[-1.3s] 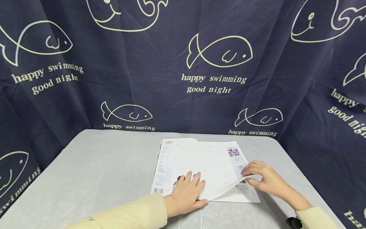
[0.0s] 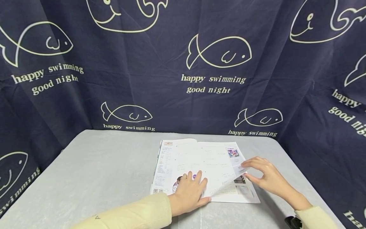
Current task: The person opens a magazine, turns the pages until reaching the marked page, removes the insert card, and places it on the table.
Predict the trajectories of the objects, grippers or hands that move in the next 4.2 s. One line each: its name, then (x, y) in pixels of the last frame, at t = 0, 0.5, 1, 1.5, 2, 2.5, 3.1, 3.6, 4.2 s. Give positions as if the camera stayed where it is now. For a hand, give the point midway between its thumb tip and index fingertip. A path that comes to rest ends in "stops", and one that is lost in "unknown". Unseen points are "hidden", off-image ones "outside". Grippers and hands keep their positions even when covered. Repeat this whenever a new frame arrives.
left hand: (212, 190) (212, 186) (212, 182) (212, 182) (212, 182) (212, 183) (212, 185) stops
right hand: (247, 172) (249, 167) (246, 177) (243, 186) (242, 192) (242, 195) (242, 196) (243, 196) (245, 193)

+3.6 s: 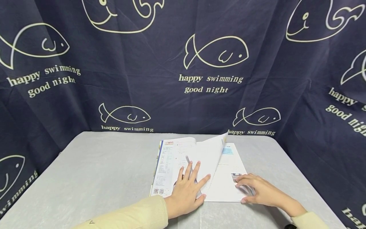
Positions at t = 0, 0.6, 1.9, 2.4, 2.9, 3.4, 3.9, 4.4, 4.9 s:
right hand: (242, 196) (244, 192) (245, 191) (245, 187) (245, 182) (244, 180) (244, 178) (245, 174) (247, 167)

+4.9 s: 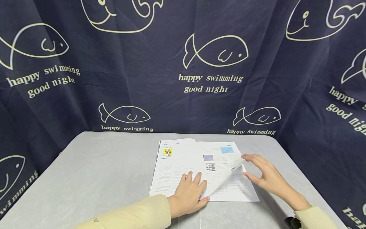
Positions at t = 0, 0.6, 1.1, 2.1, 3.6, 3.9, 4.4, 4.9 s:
left hand: (211, 190) (210, 188) (210, 186) (210, 181) (212, 187) (211, 187) stops
right hand: (247, 166) (245, 171) (242, 183) (242, 192) (243, 194) (244, 194) (245, 195) (246, 193)

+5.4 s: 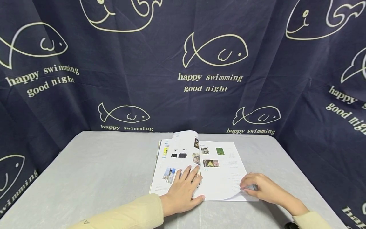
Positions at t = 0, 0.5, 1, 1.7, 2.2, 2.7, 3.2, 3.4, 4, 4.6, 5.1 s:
left hand: (207, 187) (206, 187) (206, 188) (206, 189) (209, 190) (209, 191) (209, 190) (208, 189) (208, 188) (208, 182) (208, 179)
right hand: (246, 192) (247, 190) (247, 187) (246, 181) (245, 177) (244, 175) (244, 175) (244, 174) (245, 167) (244, 169) (243, 174)

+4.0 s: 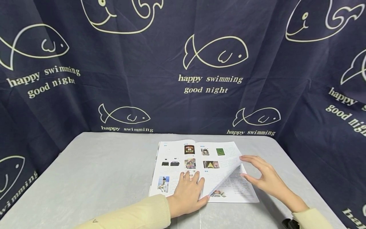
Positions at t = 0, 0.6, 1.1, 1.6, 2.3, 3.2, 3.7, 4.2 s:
left hand: (209, 189) (209, 183) (209, 180) (209, 180) (211, 185) stops
right hand: (245, 168) (244, 170) (243, 175) (242, 181) (243, 190) (242, 195) stops

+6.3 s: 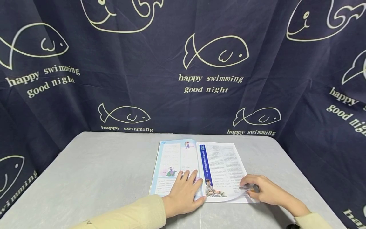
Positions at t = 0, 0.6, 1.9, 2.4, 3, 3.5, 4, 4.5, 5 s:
left hand: (207, 189) (208, 189) (210, 191) (213, 191) (212, 190) (211, 189) (211, 187) (211, 183) (211, 181)
right hand: (249, 191) (250, 190) (247, 179) (246, 177) (247, 176) (247, 169) (248, 170) (245, 177) (242, 186)

